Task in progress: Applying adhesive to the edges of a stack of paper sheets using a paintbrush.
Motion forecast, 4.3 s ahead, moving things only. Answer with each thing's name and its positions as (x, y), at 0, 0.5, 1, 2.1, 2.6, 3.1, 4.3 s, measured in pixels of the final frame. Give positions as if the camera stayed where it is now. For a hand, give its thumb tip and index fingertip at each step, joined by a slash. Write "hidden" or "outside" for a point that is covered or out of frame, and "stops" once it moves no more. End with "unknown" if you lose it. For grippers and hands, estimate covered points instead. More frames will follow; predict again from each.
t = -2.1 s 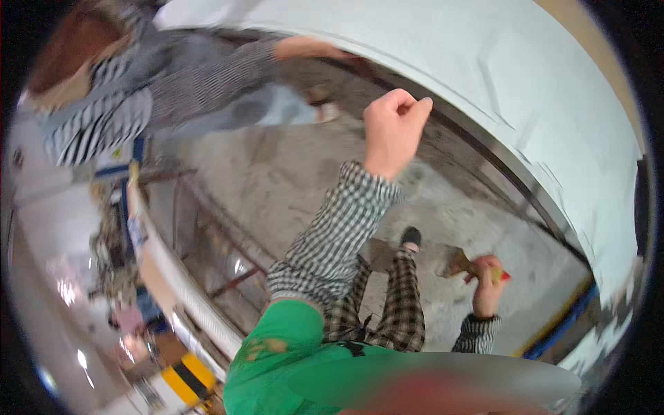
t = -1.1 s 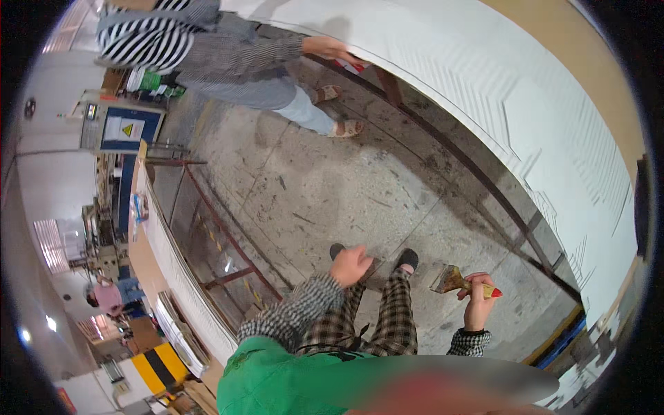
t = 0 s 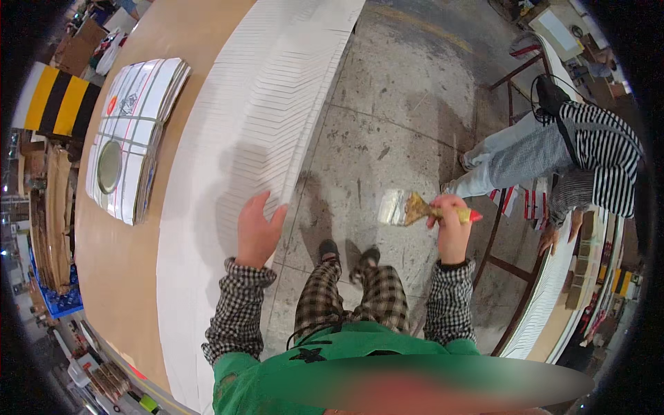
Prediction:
wooden paintbrush with red tip: (426, 211) (399, 130) (382, 114) (342, 139) (338, 150) (370, 170) (332, 165)
left hand: (286, 204)/(268, 188) (308, 154)/(272, 121) (285, 149)/(274, 118) (296, 137)/(289, 124) (298, 132)/(291, 126) (299, 150)/(276, 130) (270, 196)/(262, 189)
right hand: (446, 201)/(440, 207) (417, 115)/(410, 121) (402, 99)/(396, 106) (356, 123)/(354, 127) (348, 138)/(350, 141) (386, 162)/(382, 166) (344, 151)/(344, 153)

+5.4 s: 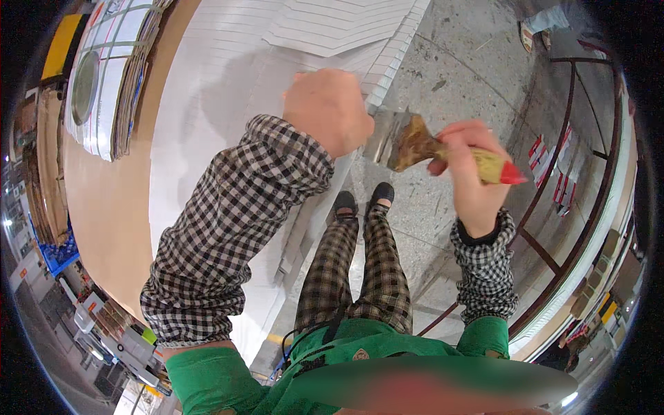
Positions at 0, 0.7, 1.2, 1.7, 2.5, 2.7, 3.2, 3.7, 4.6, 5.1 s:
wooden paintbrush with red tip: (435, 148) (457, 196) (434, 201) (419, 175) (389, 213) (382, 235) (370, 256) (393, 282) (354, 251) (331, 282)
left hand: (352, 111)/(337, 108) (352, 145)/(310, 114) (307, 200)/(276, 169) (300, 197)/(287, 189) (311, 197)/(295, 194) (310, 197)/(296, 193) (312, 187)/(298, 177) (302, 246)/(253, 227) (276, 258)/(266, 253) (283, 262)/(272, 256)
right hand: (450, 136)/(450, 136) (480, 196)/(473, 196) (460, 198)/(451, 199) (439, 167)/(436, 165) (401, 218)/(403, 217) (390, 233)/(393, 230) (371, 254)/(374, 253) (410, 280)/(404, 279) (370, 251)/(369, 246) (342, 282)/(342, 283)

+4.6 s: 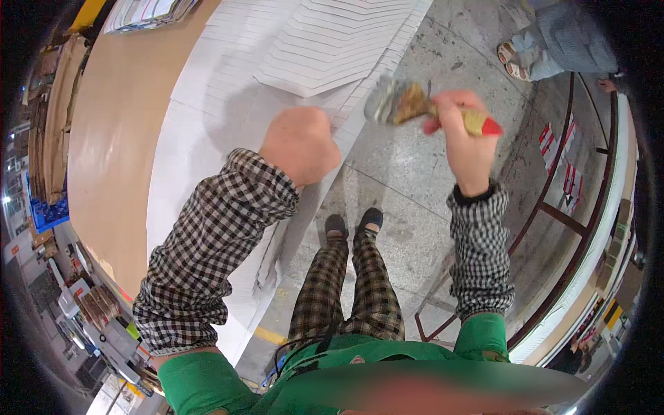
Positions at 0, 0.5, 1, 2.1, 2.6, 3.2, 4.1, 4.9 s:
wooden paintbrush with red tip: (430, 107) (404, 150) (413, 147) (411, 232) (375, 192) (372, 216) (338, 255) (374, 300)
left hand: (326, 140)/(312, 137) (335, 142)/(320, 141) (333, 136)/(321, 136) (290, 213)/(251, 190) (275, 216)/(265, 203) (288, 220)/(275, 211) (292, 213)/(283, 208) (300, 250)/(263, 227)
right hand: (448, 98)/(445, 99) (418, 146)/(418, 148) (425, 143)/(424, 141) (438, 231)/(429, 228) (392, 190)/(389, 188) (381, 209)/(382, 208) (346, 263)/(350, 262) (385, 304)/(383, 301)

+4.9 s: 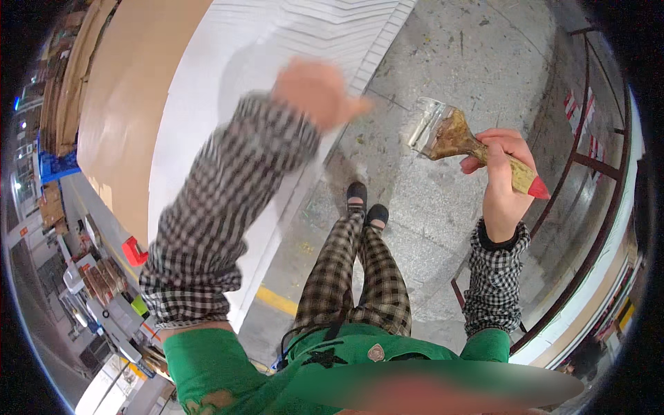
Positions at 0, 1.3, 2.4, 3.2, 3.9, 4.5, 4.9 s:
wooden paintbrush with red tip: (472, 145) (400, 124) (380, 198) (415, 233) (357, 205) (348, 210) (342, 244)
left hand: (361, 115)/(314, 94) (308, 149)/(300, 142) (315, 138)/(307, 136) (301, 212)/(254, 176) (266, 207)/(257, 196) (275, 209)/(268, 200) (278, 207)/(271, 202)
right hand: (487, 147)/(484, 144) (424, 123)/(422, 120) (386, 199)/(389, 192) (438, 239)/(431, 233) (375, 200)/(377, 195) (363, 214)/(363, 210) (349, 243)/(353, 239)

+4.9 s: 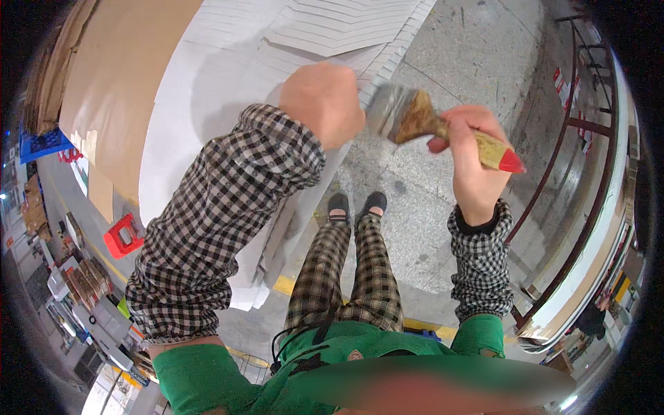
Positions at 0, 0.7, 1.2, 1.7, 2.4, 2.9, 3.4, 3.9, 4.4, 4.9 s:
wooden paintbrush with red tip: (437, 124) (418, 151) (457, 177) (424, 184) (404, 158) (377, 197) (379, 201) (386, 186) (398, 249) (359, 218)
left hand: (343, 102)/(329, 101) (351, 98)/(338, 94) (349, 147)/(313, 128) (289, 164)/(269, 139) (303, 174)/(289, 167) (304, 173)/(290, 168) (307, 170)/(292, 164) (305, 159)/(291, 151) (288, 216)/(247, 191) (265, 220)/(258, 214)
right hand: (446, 121)/(449, 116) (426, 150)/(429, 142) (480, 178)/(472, 175) (446, 181)/(440, 175) (416, 166)/(415, 162) (385, 206)/(388, 204) (387, 213)/(390, 210) (404, 188)/(402, 183) (420, 249)/(414, 244) (381, 220)/(377, 217)

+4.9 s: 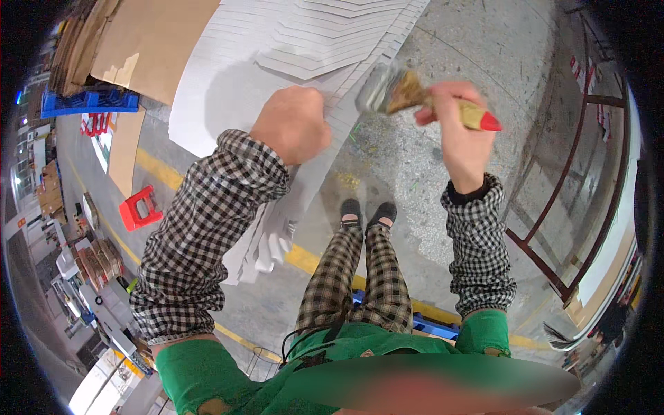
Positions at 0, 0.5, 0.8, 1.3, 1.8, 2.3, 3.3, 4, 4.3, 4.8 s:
wooden paintbrush with red tip: (423, 96) (433, 88) (407, 130) (401, 148) (392, 172) (447, 199) (388, 167) (395, 158) (373, 187) (366, 203)
left hand: (315, 121)/(307, 117) (324, 122)/(312, 118) (328, 123)/(315, 121) (332, 122)/(320, 121) (333, 117)/(320, 112) (339, 154)/(305, 114) (298, 159)/(288, 130) (299, 159)/(293, 138) (302, 158)/(296, 138) (310, 160)/(299, 137)
right hand: (446, 94)/(441, 94) (451, 88)/(448, 86) (423, 125)/(423, 123) (419, 150)/(421, 146) (405, 174)/(408, 169) (465, 198)/(460, 198) (399, 169)/(398, 168) (405, 160)/(407, 158) (387, 189)/(388, 189) (377, 204)/(378, 203)

